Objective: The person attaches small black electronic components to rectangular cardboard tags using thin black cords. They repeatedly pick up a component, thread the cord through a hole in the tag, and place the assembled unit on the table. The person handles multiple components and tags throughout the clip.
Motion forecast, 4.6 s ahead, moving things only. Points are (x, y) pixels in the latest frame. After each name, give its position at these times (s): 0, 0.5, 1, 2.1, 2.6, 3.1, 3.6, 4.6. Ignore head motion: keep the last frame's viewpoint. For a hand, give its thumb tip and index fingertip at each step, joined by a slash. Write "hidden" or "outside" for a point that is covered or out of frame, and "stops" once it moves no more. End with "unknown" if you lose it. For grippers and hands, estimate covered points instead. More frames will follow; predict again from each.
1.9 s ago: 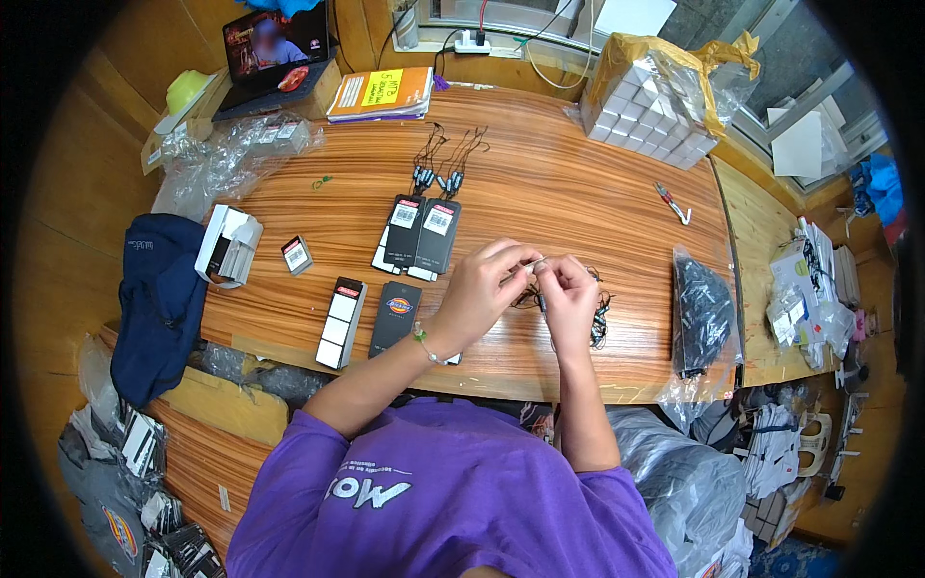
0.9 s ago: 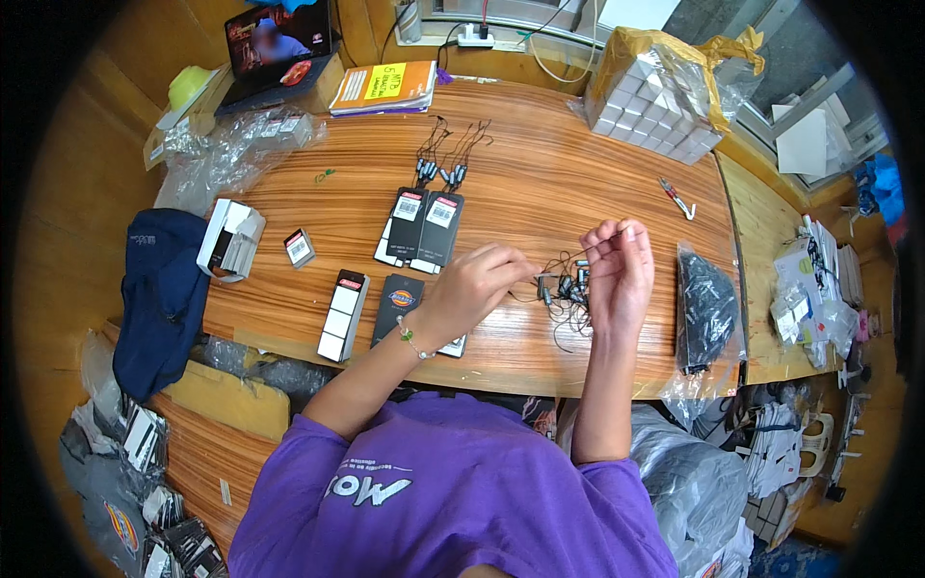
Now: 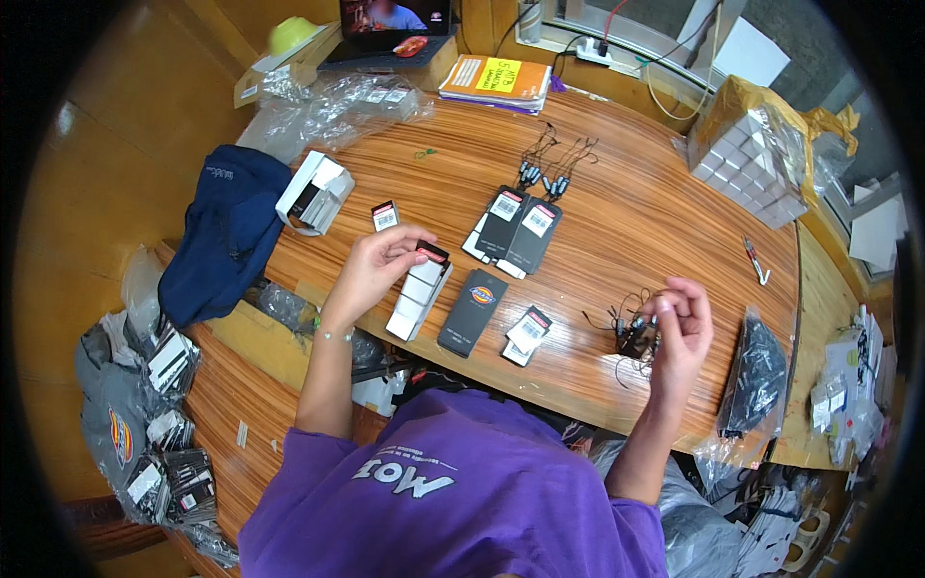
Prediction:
black cardboard tag: (632, 340) (601, 324) (602, 323) (616, 335) (608, 343) (598, 273) (601, 285) (606, 308)
long tag with white panels: (423, 282) (603, 302) (615, 295) (675, 269) (647, 297) (637, 252) (603, 306) (620, 323)
black cord with plastic seal: (646, 311) hidden hidden (653, 306) (658, 296) (641, 287) (618, 262) (618, 284)
left hand: (432, 263)/(434, 240) (603, 289)/(606, 269) (607, 295)/(618, 281) (606, 296)/(635, 268) (611, 325)/(639, 265) (602, 266)/(613, 233) (602, 260)/(609, 247) (609, 274)/(607, 275)
right hand: (661, 298)/(667, 280) (623, 290)/(635, 273) (626, 288)/(635, 272) (695, 275)/(688, 270) (699, 266)/(694, 261) (702, 274)/(702, 273) (627, 274)/(631, 264) (610, 287)/(627, 279)

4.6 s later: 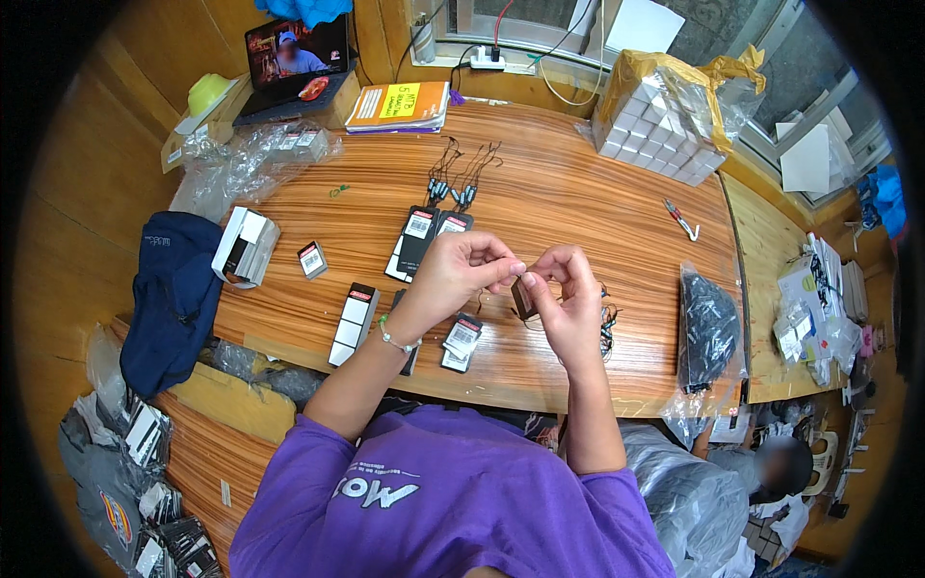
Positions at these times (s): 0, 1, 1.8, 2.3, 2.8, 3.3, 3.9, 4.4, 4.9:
black cardboard tag: (523, 299) (508, 300) (445, 251) stops
black cardboard tag: (399, 315) (399, 315) (399, 315) (399, 315) (395, 326) (399, 349) (465, 344) (525, 347) (517, 368)
black cord with plastic seal: (522, 273) (568, 238) (471, 183) (473, 190) (464, 192) (464, 192) hidden hidden hidden
black cord with plastic seal: hidden hidden hidden hidden hidden (525, 309) (535, 303) (560, 308) (556, 319)
small barcode tag: (462, 334) (462, 334) (462, 334) (462, 334) (460, 335) (455, 348) (474, 342) (536, 342) (528, 363)
left hand: (518, 267)/(517, 268) (516, 286)/(522, 254) (451, 233)/(447, 210) (414, 300)/(410, 258) (407, 330)/(410, 290) (407, 326)/(412, 309) (467, 334)/(473, 319) (541, 331)/(548, 325) (533, 354)/(540, 346)
right hand: (523, 279)/(538, 267) (565, 227)/(548, 243) (492, 101)/(484, 114) (473, 132)/(473, 132) (473, 328)/(482, 309) (459, 346)/(464, 325) (531, 306)/(544, 305) (570, 303)/(570, 301) (607, 276)/(613, 267)

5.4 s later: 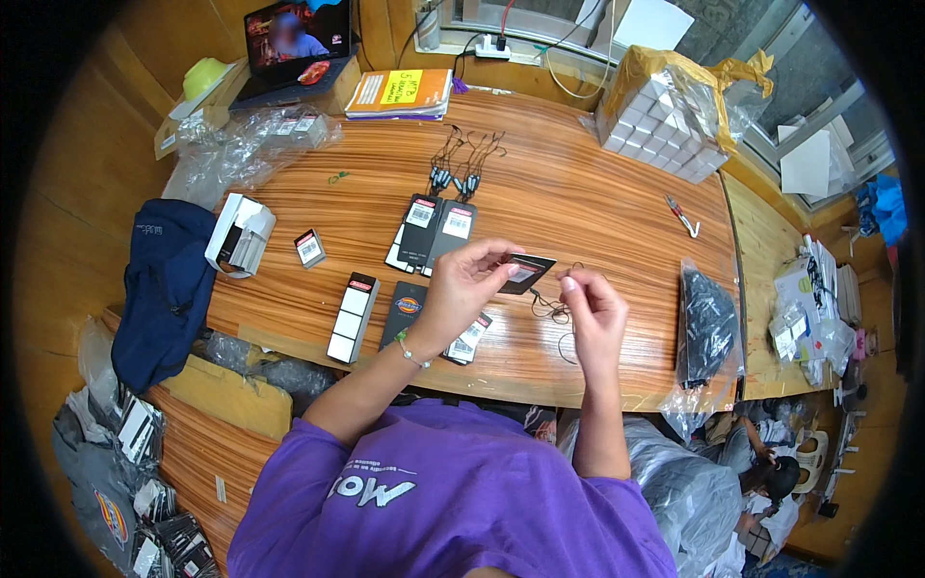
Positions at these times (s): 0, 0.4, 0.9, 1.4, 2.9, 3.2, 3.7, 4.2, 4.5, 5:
black cardboard tag: (523, 275) (521, 278) (525, 270) (525, 272) (504, 317) (561, 331) (547, 321) (503, 320) (517, 320) (518, 318)
long tag with white panels: (351, 318) (351, 318) (351, 318) (351, 318) (351, 318) (351, 318) (349, 315) (494, 292) (517, 284) (523, 272)
black cord with plastic seal: (561, 301) (538, 289) (527, 300) (525, 298) (556, 289) (576, 303) (564, 295) (555, 294) (549, 294) (539, 293)
left hand: (515, 268)/(521, 251) (516, 269)/(521, 254) (519, 274)/(525, 262) (522, 284)/(526, 265) (513, 308)/(531, 293) (392, 272)/(392, 238) (350, 295)/(350, 257) (502, 288)/(499, 275) (516, 291)/(517, 278) (513, 293)/(522, 277)
right hand: (566, 279)/(561, 280) (538, 281)/(541, 283) (538, 273)/(527, 280) (535, 277)/(536, 283) (598, 258)/(595, 257) (607, 273)/(606, 268) (582, 275)/(583, 267) (524, 281)/(533, 272) (533, 283)/(543, 278) (539, 274)/(539, 263)

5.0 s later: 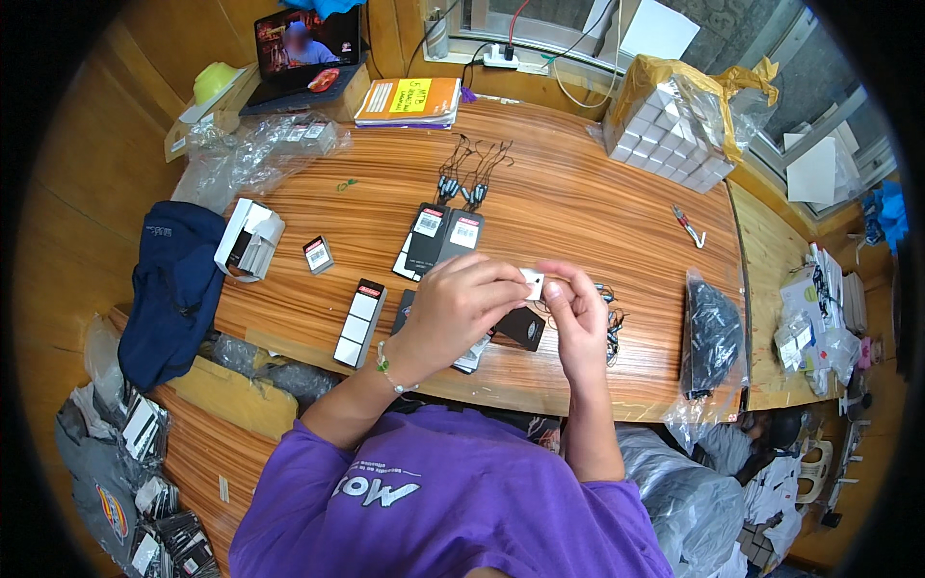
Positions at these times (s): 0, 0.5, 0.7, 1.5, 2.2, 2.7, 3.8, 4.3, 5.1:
black cardboard tag: (522, 328) (525, 326) (524, 326) (528, 324) (502, 289) (508, 278) (503, 328) (503, 318) (533, 314)
long tag with white panels: (528, 283) (477, 263) (484, 277) (482, 305) (481, 333) hidden hidden hidden hidden
black cord with plastic seal: (543, 303) (534, 299) (550, 287) (534, 276) (552, 285) (509, 280) (511, 309) (519, 301) (554, 254)
left hand: (518, 303)/(526, 288) (513, 309)/(524, 298) (514, 311)/(526, 304) (517, 298)/(515, 278) (518, 309)/(501, 292) (502, 282)/(496, 273) (503, 300)/(507, 300) (510, 291)/(514, 286) (529, 297)/(519, 249)
right hand: (544, 284)/(544, 274) (533, 284)/(531, 287) (573, 256)/(568, 260) (587, 252)/(577, 247) (624, 254)/(618, 246) (540, 289)/(547, 268) (517, 312)/(523, 299) (526, 302)/(522, 298) (560, 265)/(540, 279)

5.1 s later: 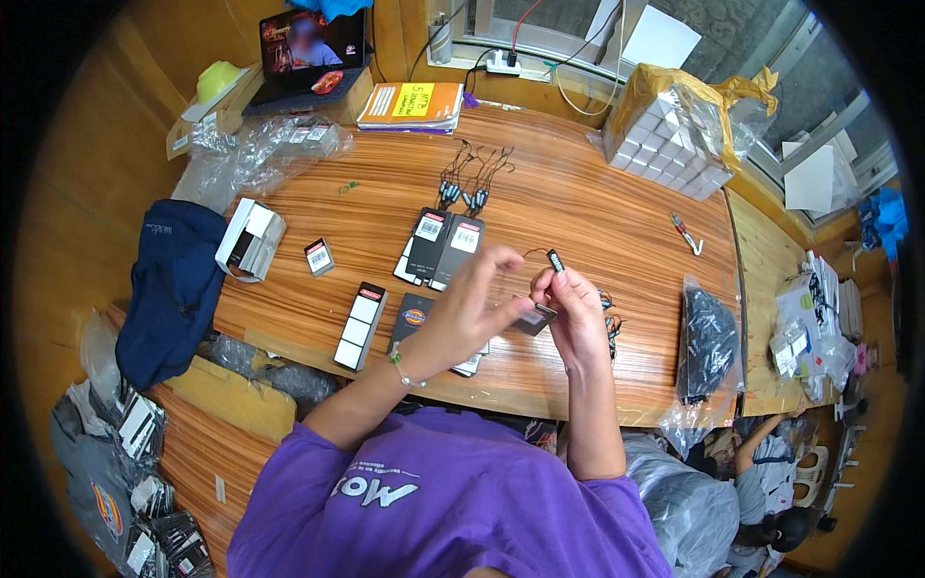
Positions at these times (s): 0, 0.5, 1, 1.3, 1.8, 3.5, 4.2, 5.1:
black cardboard tag: (533, 319) (484, 285) (427, 244) (429, 243) (438, 239) (427, 241) stops
black cardboard tag: (410, 321) (410, 321) (410, 321) (410, 321) (410, 321) (409, 340) (482, 341) (558, 347)
black cord with plastic seal: (555, 262) (552, 232) (456, 176) (453, 181) (465, 185) (451, 192) stops
small barcode tag: hidden (489, 269) (429, 221) (432, 224) (442, 221) (430, 223) stops
small barcode tag: (477, 337) (477, 337) (477, 337) (477, 337) (477, 337) (475, 340) (476, 337) (558, 344)
left hand: (530, 303)/(521, 255) (494, 261)/(501, 237) (432, 216)/(431, 201) (422, 225)/(412, 200) (440, 234)/(423, 205) (412, 316)/(412, 309) (469, 332)/(475, 321) (554, 333)/(560, 326)
right hand: (560, 272)/(540, 285) (585, 203)/(565, 210) (505, 95)/(490, 103) (482, 107)/(470, 116) (492, 124)/(502, 118) (485, 329)/(489, 322) (570, 308)/(566, 300) (578, 302)/(582, 287)

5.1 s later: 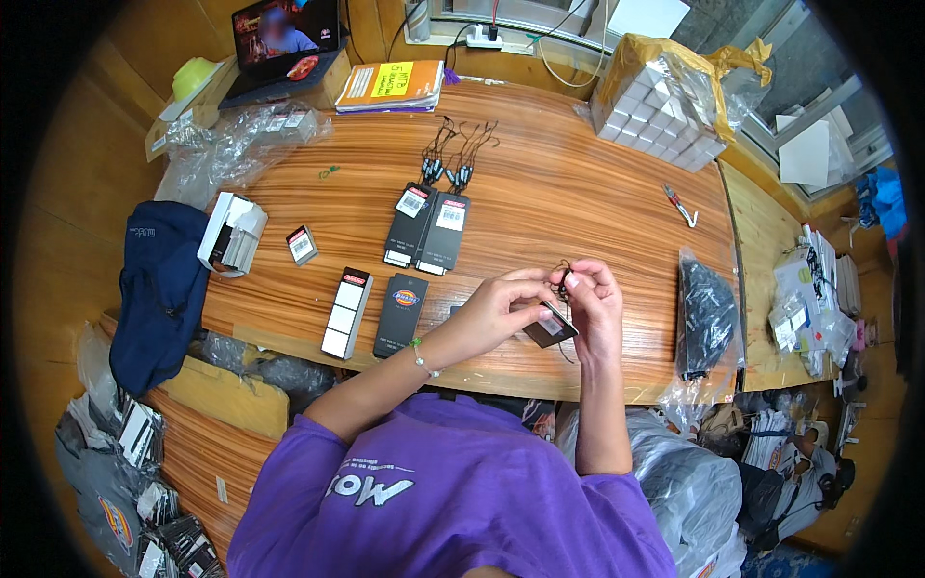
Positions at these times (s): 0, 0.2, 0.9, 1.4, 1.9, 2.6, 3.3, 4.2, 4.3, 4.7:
black cardboard tag: (549, 327) (548, 327) (528, 290) (509, 272) (520, 255) (522, 266) (510, 287) (533, 288) (527, 288) hidden
long tag with white panels: (344, 312) (344, 312) (344, 312) (344, 312) (344, 312) (344, 312) (344, 312) (356, 297) (401, 286) (499, 270)
black cord with plastic seal: (564, 286) (558, 285) (585, 286) (533, 291) (527, 297) (531, 303) (549, 279) (547, 295) (543, 303) (533, 305)
small barcode tag: (551, 322) (549, 323) (528, 285) (512, 265) hidden hidden hidden hidden hidden hidden
left hand: (546, 311)/(552, 303) (546, 313)/(553, 309) (520, 277)/(526, 268) (510, 259)/(509, 247) (516, 269)/(511, 261) (518, 286)/(509, 274) (489, 305)/(491, 285) (358, 279)/(354, 259) (402, 269)/(399, 249) (495, 275)/(497, 260)
right hand: (570, 277)/(574, 262) (566, 282)/(573, 272) (621, 259)/(617, 249) (528, 269)/(531, 270) (525, 266)/(528, 271) (525, 273)/(531, 271) (609, 238)/(600, 236) (559, 273)/(565, 252) (530, 280)/(538, 256) (520, 271)/(534, 253)

